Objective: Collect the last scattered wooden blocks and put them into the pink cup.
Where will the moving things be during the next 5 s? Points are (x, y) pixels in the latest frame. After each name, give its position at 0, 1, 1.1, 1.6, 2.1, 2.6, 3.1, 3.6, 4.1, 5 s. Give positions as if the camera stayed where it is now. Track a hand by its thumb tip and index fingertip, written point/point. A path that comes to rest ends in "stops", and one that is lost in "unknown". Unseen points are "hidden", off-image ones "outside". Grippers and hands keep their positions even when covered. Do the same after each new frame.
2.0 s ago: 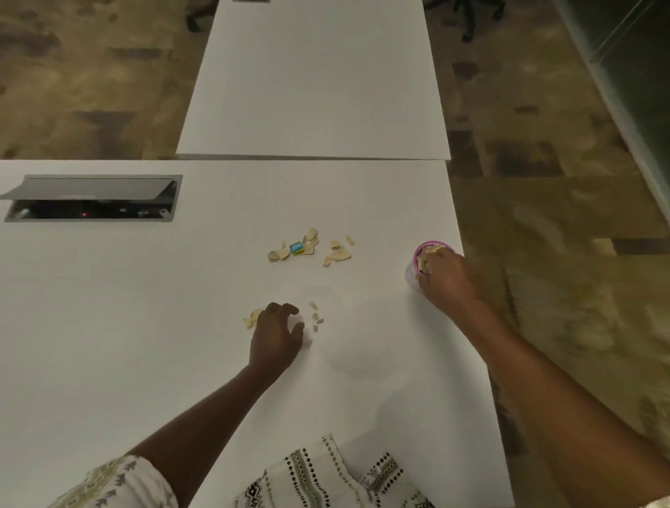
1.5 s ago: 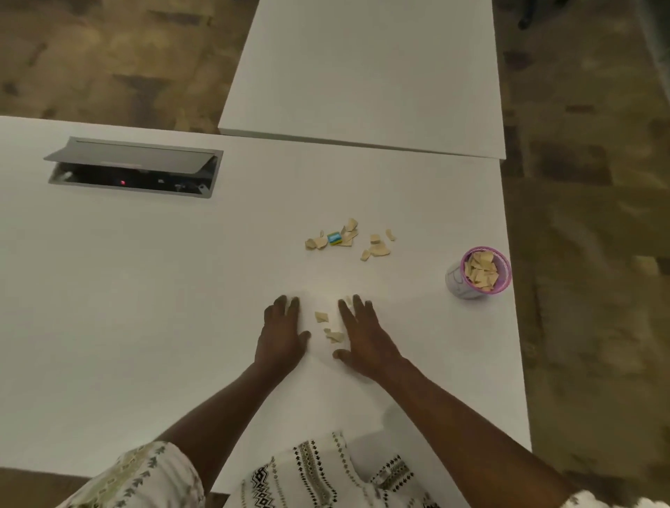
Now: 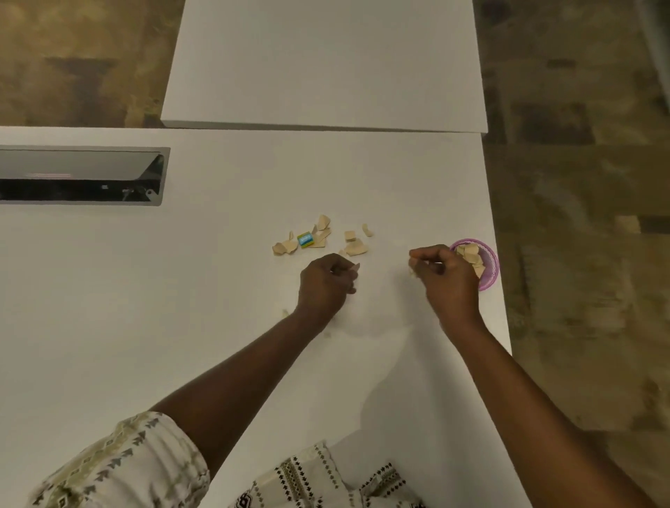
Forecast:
bunch of tan wooden pieces: (285, 246) (289, 248) (289, 248) (294, 269) (299, 289) (304, 311) (364, 275) (467, 263) hidden hidden
bunch of tan wooden pieces: (355, 246) (355, 246) (352, 247) (343, 264) (334, 281) (325, 298) (426, 268) (478, 264) (467, 254) hidden
left hand: (350, 270)/(352, 273) (314, 262)/(307, 244) (292, 262)/(283, 239) (285, 295)/(285, 271) (293, 349)/(300, 332) (292, 314)/(297, 320) (362, 274)/(364, 274) (455, 256)/(467, 252) (439, 261)/(452, 237) (313, 248)/(306, 223)
right hand: (414, 261)/(412, 255) (366, 257)/(378, 229) (350, 259)/(363, 224) (330, 296)/(325, 264) (336, 348)/(323, 345) (336, 301)/(328, 304) (425, 260)/(423, 257) (499, 262)/(482, 251) (451, 285)/(456, 256) (379, 252)/(385, 225)

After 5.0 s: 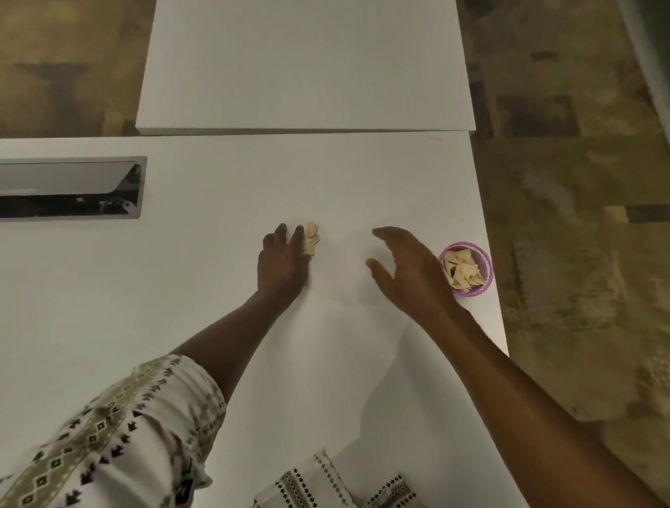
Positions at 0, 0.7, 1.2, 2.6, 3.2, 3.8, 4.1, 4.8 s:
blue and green block: hidden hidden hidden (363, 316) (406, 293) (446, 271) stops
bunch of flat wooden pieces: (311, 239) (306, 262) (298, 271) (437, 305) (470, 265) stops
left hand: (305, 257)/(297, 231) (284, 267)/(290, 272) (271, 321)/(278, 323) (370, 327)/(376, 322) (473, 276)/(478, 261) (294, 273)/(290, 258) (287, 266)/(291, 269) (273, 260)/(278, 256)
right hand: (373, 260)/(378, 232) (320, 258)/(318, 261) (315, 277)/(309, 280) (444, 312)/(437, 311) (497, 269)/(484, 252) (387, 356)/(394, 317) stops

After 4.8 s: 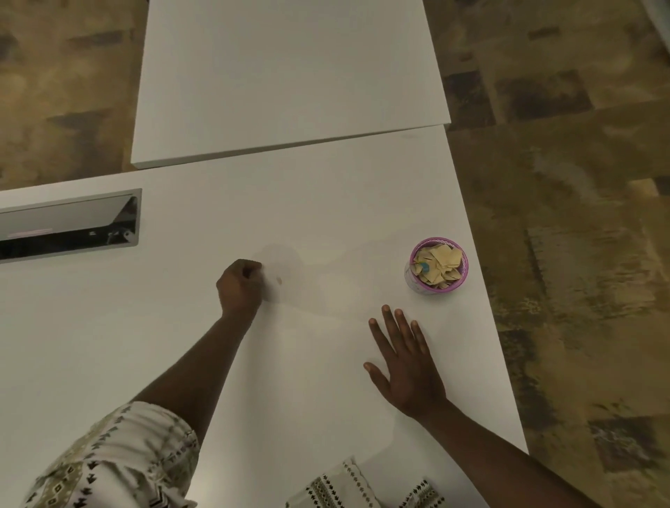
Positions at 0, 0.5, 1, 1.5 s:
tiny wooden chip: (278, 281) (278, 281) (309, 268) hidden
left hand: (256, 273)/(261, 268) (271, 286)/(276, 288) (305, 271)/(304, 274) (434, 246)/(435, 246)

